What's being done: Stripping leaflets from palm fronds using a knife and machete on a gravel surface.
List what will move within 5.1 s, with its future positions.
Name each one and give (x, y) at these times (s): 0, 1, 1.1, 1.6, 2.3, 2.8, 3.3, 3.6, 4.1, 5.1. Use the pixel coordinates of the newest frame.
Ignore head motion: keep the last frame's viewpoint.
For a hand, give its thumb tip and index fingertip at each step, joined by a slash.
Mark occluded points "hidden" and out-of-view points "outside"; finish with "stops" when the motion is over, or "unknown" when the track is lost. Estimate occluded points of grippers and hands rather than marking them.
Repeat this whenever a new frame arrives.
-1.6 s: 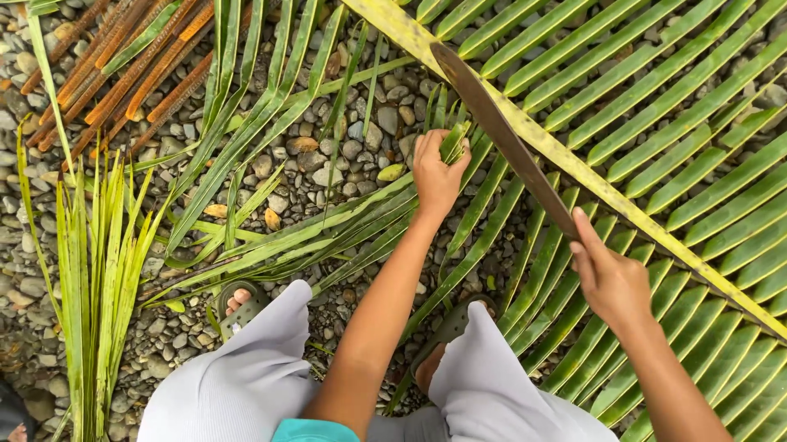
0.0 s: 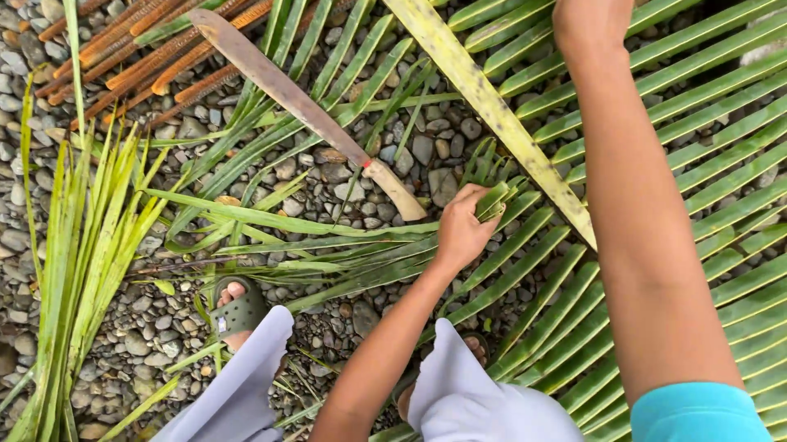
small blue-handled knife: hidden hidden (637, 295) (617, 260) hidden hidden hidden hidden hidden (613, 265)
bunch of green palm leaflets: (387, 246) (422, 263) (418, 264) (418, 264) (435, 279) (443, 273) (440, 279) (438, 283) (433, 283) (438, 300)
left hand: (500, 210)/(498, 197) (540, 214)/(526, 215) (540, 216)/(526, 216) (538, 217)/(527, 209) (534, 222)/(520, 219) (539, 213)/(531, 213) (540, 215)/(531, 216) (537, 215)/(525, 215) (533, 236)/(517, 219) (540, 243)/(537, 237)

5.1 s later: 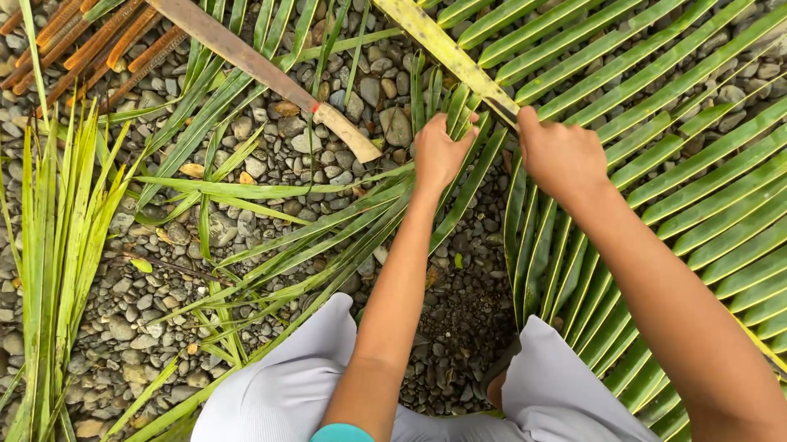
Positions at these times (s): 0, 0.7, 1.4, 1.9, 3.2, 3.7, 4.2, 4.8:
small blue-handled knife: (541, 138) (565, 164) (542, 153) (547, 157) (577, 177) hidden hidden (545, 171)
bunch of green palm leaflets: (387, 206) (404, 195) (394, 204) (388, 200) (407, 207) stops
left hand: (473, 132)/(471, 127) (486, 124)/(477, 122) (488, 123)/(480, 129) (483, 140)/(471, 135) (509, 139)/(496, 152) (498, 143)/(488, 151) (497, 141)/(489, 147) (497, 139)/(489, 140)
right hand: (526, 136)/(531, 136) (522, 135)/(519, 132) (512, 137)/(508, 138) (510, 138)/(507, 139) (536, 153)/(534, 151) (536, 158)/(536, 157) (526, 150)/(525, 149) (518, 149)/(518, 151)

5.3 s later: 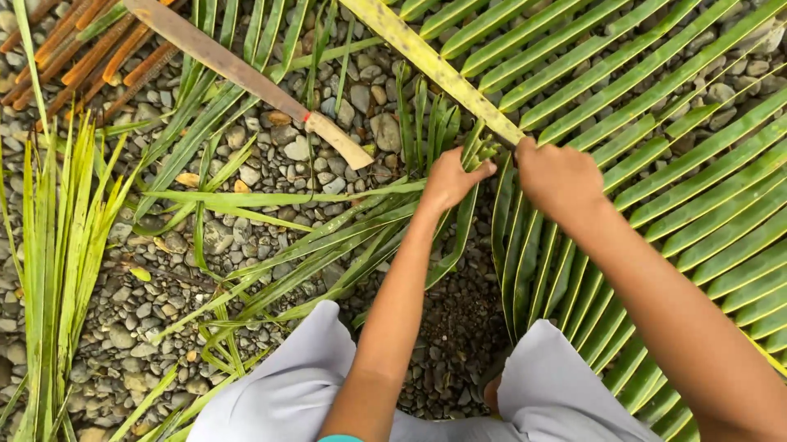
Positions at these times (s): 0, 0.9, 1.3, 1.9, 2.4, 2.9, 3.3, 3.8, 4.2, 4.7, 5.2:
small blue-handled knife: (541, 169) (571, 194) (575, 194) (563, 192) (558, 190) (599, 214) (575, 200) (591, 206) (591, 203) (592, 200) (584, 200)
bunch of green palm leaflets: (387, 215) (414, 212) (411, 213) (409, 213) (403, 216) (415, 223) (421, 220) (422, 217) (418, 217) stops
left hand: (494, 167)/(483, 159) (507, 167)/(499, 176) (509, 167)/(501, 173) (502, 167)/(493, 173) (502, 177)/(495, 176) (528, 196)/(510, 183) (528, 189)/(513, 192) (523, 187)/(511, 194) stops
right hand: (534, 165)/(536, 165) (532, 174)/(530, 172) (537, 174)/(536, 173) (524, 173)/(524, 173) (547, 188)/(547, 190) (567, 201)/(564, 198) (558, 197)/(556, 195) stops

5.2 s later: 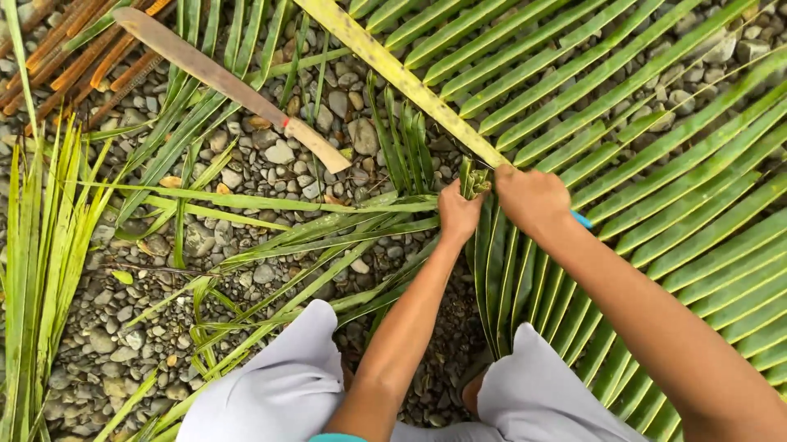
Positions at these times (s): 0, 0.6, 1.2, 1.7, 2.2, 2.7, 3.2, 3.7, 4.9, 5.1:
small blue-handled knife: (544, 196) (536, 202) (544, 204) (564, 219) (556, 207) (555, 217) (551, 213) (547, 211) (399, 203) (391, 201)
bunch of green palm leaflets: (387, 219) (381, 217) (381, 221) (398, 219) (401, 215) (399, 219) (394, 216) (389, 220) (365, 224) (350, 224)
left hand: (488, 187)/(480, 188) (484, 189)/(478, 189) (495, 200)/(483, 189) (506, 201)/(491, 201) (503, 198)/(492, 202) (503, 196)/(493, 203) (496, 199)/(488, 205) (494, 201)/(489, 198) (377, 147)/(363, 159) (357, 166)/(348, 165)
right hand: (518, 189)/(517, 188) (517, 193)/(515, 195) (531, 206)/(542, 203) (542, 212)/(538, 211) (535, 206)/(532, 205) (538, 215)/(535, 212) (525, 206)/(521, 208) (528, 208)/(529, 212) (375, 172)/(355, 175) (363, 166)/(363, 180)

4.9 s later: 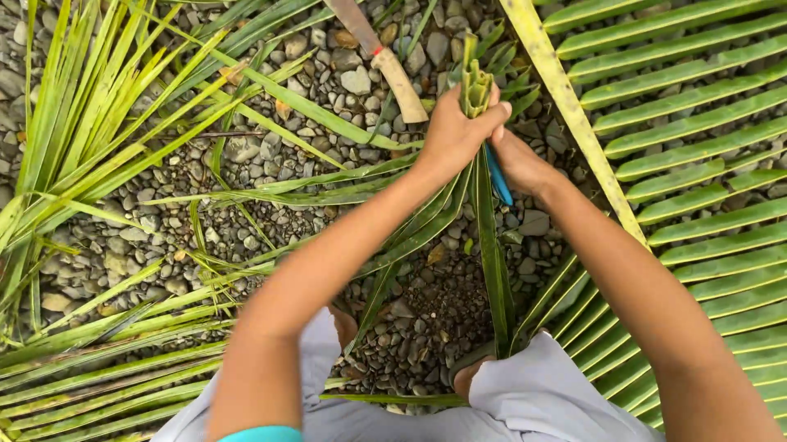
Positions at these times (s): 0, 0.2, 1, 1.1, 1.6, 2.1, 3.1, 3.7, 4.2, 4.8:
small blue-handled knife: (497, 176) (479, 171) (410, 116) (389, 110) hidden hidden (358, 124) (371, 158) (380, 184) (437, 157)
bunch of green palm leaflets: (455, 187) (432, 181) (320, 168) (310, 152) (272, 144) (267, 109) (296, 132) (274, 148) (280, 146) (261, 139)
left hand: (506, 108)/(485, 116) (473, 122)/(464, 118) (298, 104)/(279, 108) (284, 81)/(266, 88) (202, 41)/(202, 57) (280, 127)/(292, 80) (307, 116)/(308, 109) (277, 111)/(275, 110) (276, 89)/(279, 94) (256, 91)/(258, 87)
right hand: (495, 135)/(453, 131) (466, 124)/(455, 139) (395, 138)/(397, 116) (360, 142)/(371, 100) (266, 121)/(269, 69) (230, 81)/(233, 64) (341, 139)/(348, 140) (385, 174)/(391, 149) (359, 201)/(365, 198) (410, 156)/(429, 167)

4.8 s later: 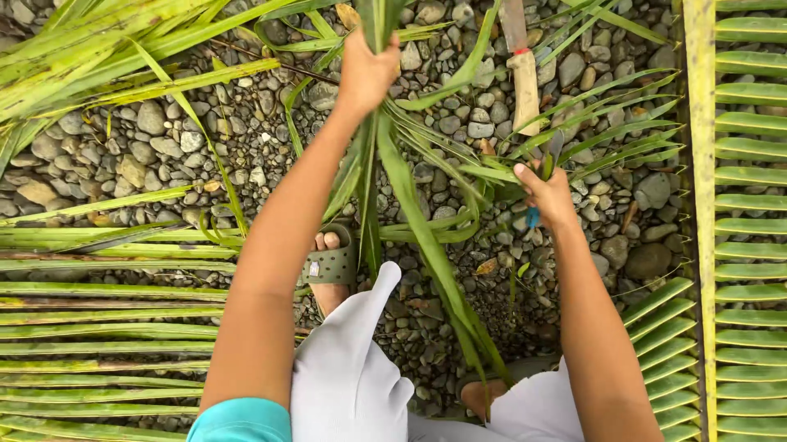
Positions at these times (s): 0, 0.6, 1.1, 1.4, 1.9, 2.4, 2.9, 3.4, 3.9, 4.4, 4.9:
small blue-handled knife: (545, 178) (621, 254) hidden hidden hidden (566, 332) (513, 298) (530, 210) (509, 158) (560, 175) (515, 133)
bunch of green palm leaflets: (375, 98) (344, 65) (399, 77) (476, 120) (518, 97) (278, 59) (356, 150) (319, 192) (330, 197) (319, 187) (314, 193)
left hand: (393, 45)/(398, 42) (359, 29)/(361, 18) (424, 47)/(430, 32) (502, 103)/(513, 71) (536, 94)/(579, 56) (338, 43)/(332, 47) (422, 158)/(439, 141) (382, 202)/(397, 174) (391, 208)/(414, 170) (397, 200)/(412, 164) (412, 210)/(425, 147)
right hand: (515, 167)/(532, 185) (600, 257)/(595, 255) (479, 235)/(501, 173) (460, 236)/(471, 188) (463, 300)/(456, 254) (549, 339)/(537, 331) (489, 307)/(484, 299) (537, 183)/(527, 174) (489, 143)/(492, 135) (553, 143)/(551, 139) (497, 129)/(497, 119)

